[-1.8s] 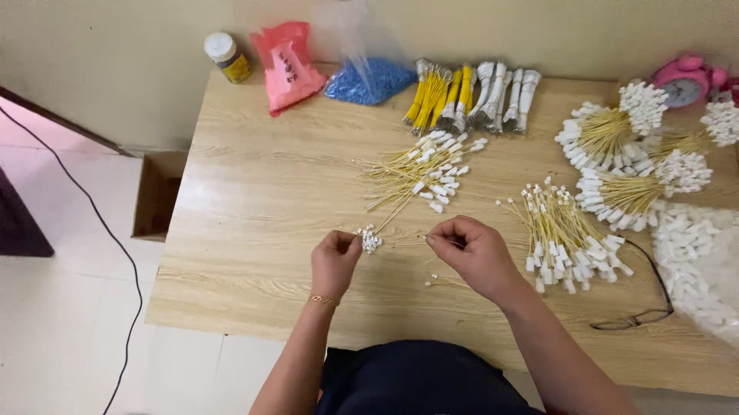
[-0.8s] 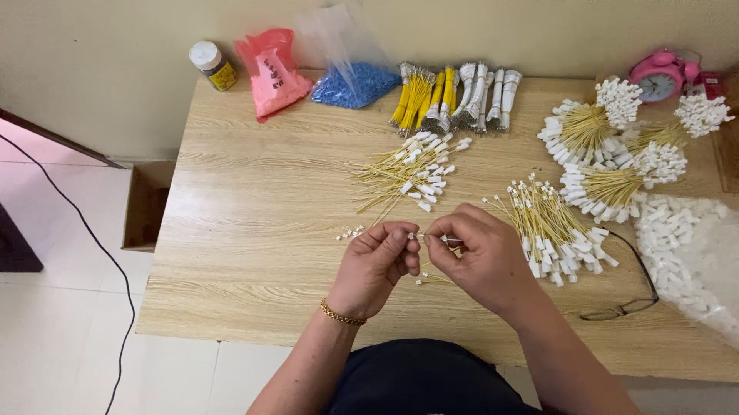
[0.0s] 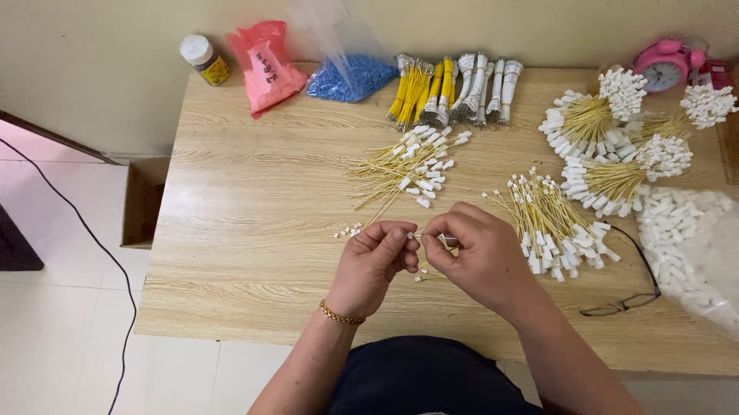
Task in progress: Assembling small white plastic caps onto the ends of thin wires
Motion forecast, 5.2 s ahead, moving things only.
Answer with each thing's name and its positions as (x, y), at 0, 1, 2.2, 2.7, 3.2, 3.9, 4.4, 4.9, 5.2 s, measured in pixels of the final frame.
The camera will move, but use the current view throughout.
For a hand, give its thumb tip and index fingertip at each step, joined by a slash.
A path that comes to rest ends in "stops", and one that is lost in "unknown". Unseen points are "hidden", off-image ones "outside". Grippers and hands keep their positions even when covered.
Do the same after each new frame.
yellow wire pair with white connector: (450, 239) (446, 241) (446, 242) (455, 273) (455, 273) (455, 273) hidden hidden hidden
yellow wire pair with white connector: hidden hidden hidden (425, 241) (423, 244) (426, 243) (434, 258) (428, 238) (432, 240)
small white plastic cap: (410, 235) (401, 228) hidden (412, 273) stops
left hand: (401, 228)/(413, 227) (392, 224)/(401, 221) (409, 234)/(413, 232) (405, 247)/(403, 238) (406, 249)/(400, 247) (394, 253)/(395, 252) (365, 249)/(360, 242) (336, 241)/(331, 238) (371, 221)/(378, 211)
right hand: (425, 236)/(428, 241) (417, 259)/(413, 262) (423, 229)/(427, 237) (425, 268)/(428, 266) (445, 247)/(443, 232) (459, 232)/(459, 229) (417, 263)/(415, 260) (406, 239)/(407, 234) (407, 238)/(409, 233)

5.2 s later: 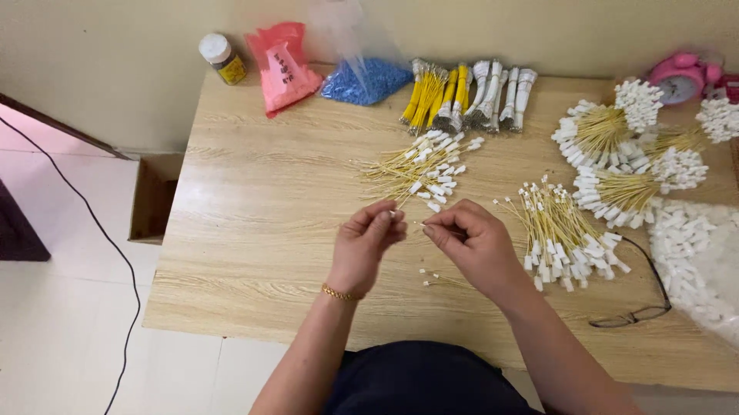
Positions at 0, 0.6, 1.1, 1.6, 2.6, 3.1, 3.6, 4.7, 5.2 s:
yellow wire pair with white connector: (450, 232) (456, 237) (456, 235) (455, 234) (460, 237) (462, 233) (458, 236) hidden (457, 282)
small white plastic cap: (393, 213) (418, 228) (423, 226) (425, 228) (423, 224) (423, 224) (428, 228) hidden (421, 276)
left hand: (387, 214)/(394, 204) (412, 227)/(421, 220) (417, 227)/(423, 220) (419, 228)/(425, 222) (415, 226)/(421, 218) (417, 225)/(424, 218) (421, 229)/(428, 222) (417, 261)/(421, 259) (394, 220)/(390, 203)
right hand: (425, 229)/(427, 224) (440, 231)/(440, 237) (440, 229)/(443, 235) (432, 227)/(438, 232) (443, 233)/(440, 231) (442, 227)/(448, 229) (439, 226)/(446, 234) (426, 205)/(424, 196) (421, 194)/(423, 189)

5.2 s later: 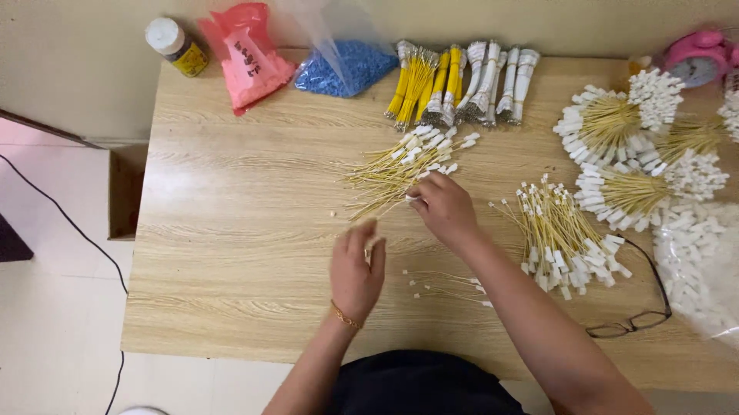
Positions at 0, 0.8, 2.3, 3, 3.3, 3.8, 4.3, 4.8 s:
yellow wire pair with white connector: (388, 211) (433, 277) (444, 250) (457, 282) (460, 294) (459, 293) stops
small white plastic cap: hidden hidden hidden (408, 264) (413, 274) (414, 274) (421, 277) (412, 269)
left hand: (381, 240)/(376, 221) (421, 279)/(426, 277) (337, 214)/(335, 213) (402, 269)/(405, 255) (407, 279)/(411, 266) (410, 280)/(412, 266) (423, 282)/(420, 271) (410, 276)/(409, 262)
right hand: (412, 203)/(414, 197) (467, 289)/(467, 268) (423, 247)/(423, 248) (426, 293)/(432, 290) (432, 303)/(436, 312) (435, 305)/(435, 314) (436, 296)/(436, 304) (430, 310)/(422, 306)

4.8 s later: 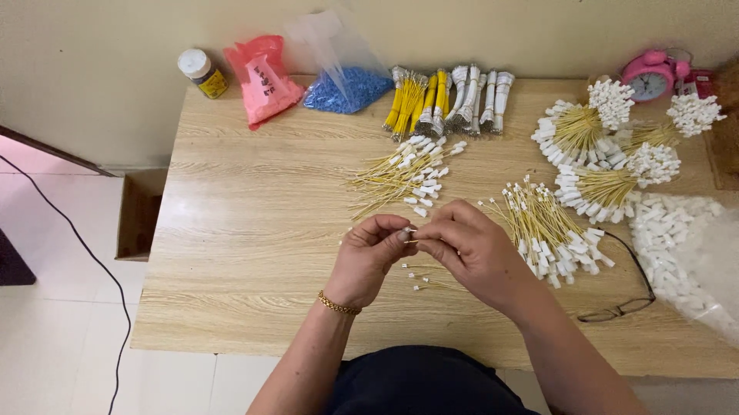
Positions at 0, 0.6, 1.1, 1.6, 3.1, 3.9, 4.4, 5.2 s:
yellow wire pair with white connector: (443, 240) (444, 236) (445, 237) (448, 237) (435, 266) stops
yellow wire pair with white connector: hidden hidden hidden hidden (402, 197) (429, 227) (428, 232) (444, 242)
small white plastic cap: (408, 229) (407, 227) (409, 230) (412, 231) hidden (397, 260) stops
left hand: (406, 235)/(405, 224) (404, 231)/(404, 224) (406, 234)/(406, 227) (408, 237)/(408, 230) (395, 261)/(398, 253) (425, 229)/(429, 234) (397, 237)/(398, 236) (356, 230)/(348, 221)
right hand: (422, 238)/(415, 235) (418, 241)/(419, 238) (427, 232)/(430, 236) (428, 229)/(432, 235) (413, 204)/(411, 198) (459, 224)/(455, 226) (450, 232)/(444, 215) (426, 241)/(425, 239)

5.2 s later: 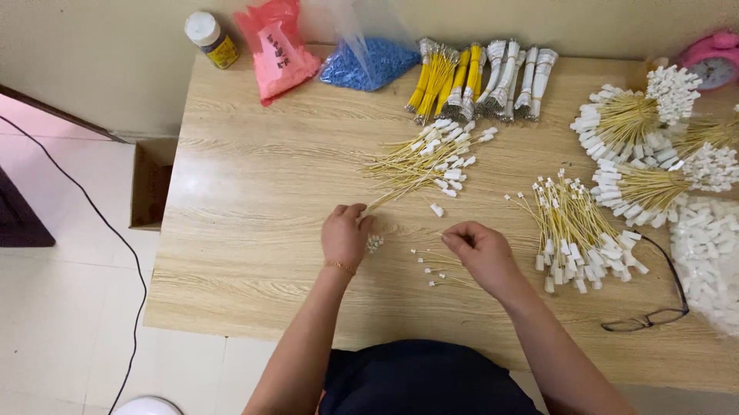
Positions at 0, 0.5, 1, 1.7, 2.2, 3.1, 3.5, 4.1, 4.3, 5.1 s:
yellow wire pair with white connector: (466, 240) (470, 228) (484, 255) (502, 232) (496, 229) (493, 233) (499, 233) (491, 232) (490, 231) (461, 263)
small white plastic cap: hidden hidden (425, 225) (433, 224) (438, 226) (433, 221) (433, 221) hidden hidden (410, 252)
left hand: (371, 217)/(363, 208) (367, 217)/(361, 220) (418, 218)/(428, 211) (424, 218)/(433, 213) (429, 222)/(436, 220) (421, 218)/(425, 208) (422, 220)/(424, 210) (429, 214)/(427, 205) (431, 214)/(430, 208) (407, 222)/(407, 209)
right hand: (447, 238)/(446, 235) (450, 229)/(448, 225) (454, 250)/(455, 257) (469, 236)/(460, 247) (458, 231)/(454, 241) (459, 231)/(458, 243) (463, 229)/(461, 241) (452, 219)/(454, 227) (450, 221)/(453, 228) (445, 211)/(447, 203)

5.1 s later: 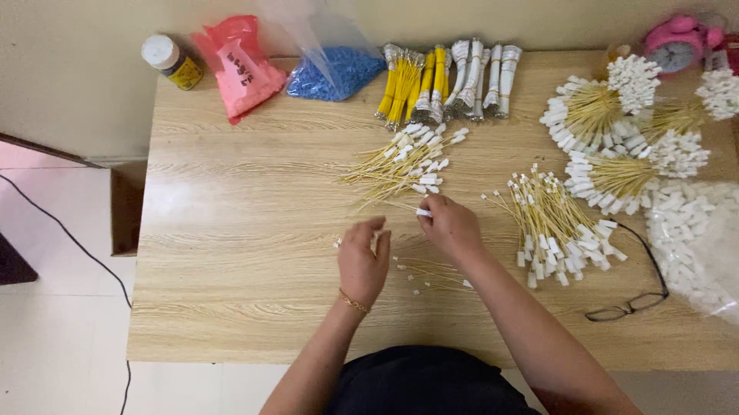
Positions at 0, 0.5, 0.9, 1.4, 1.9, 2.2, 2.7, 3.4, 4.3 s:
yellow wire pair with white connector: (400, 206) (439, 234) (422, 259) (436, 264) (445, 252) (452, 252) (460, 267) (453, 257) (446, 252)
left hand: (385, 233)/(383, 220) (413, 239)/(418, 236) (400, 262)/(401, 261) (405, 269)/(404, 270) (339, 249)/(337, 244) (341, 224)/(339, 219) (391, 235)/(402, 225) (397, 241)/(408, 228) (392, 229)/(400, 221)
right hand: (423, 218)/(425, 210) (478, 256)/(476, 247) (439, 271)/(426, 253) (420, 262)/(419, 265) (419, 243)/(420, 240) (421, 244)/(422, 237) (429, 264)/(431, 267) (434, 258)/(431, 272) (419, 267)/(415, 261)

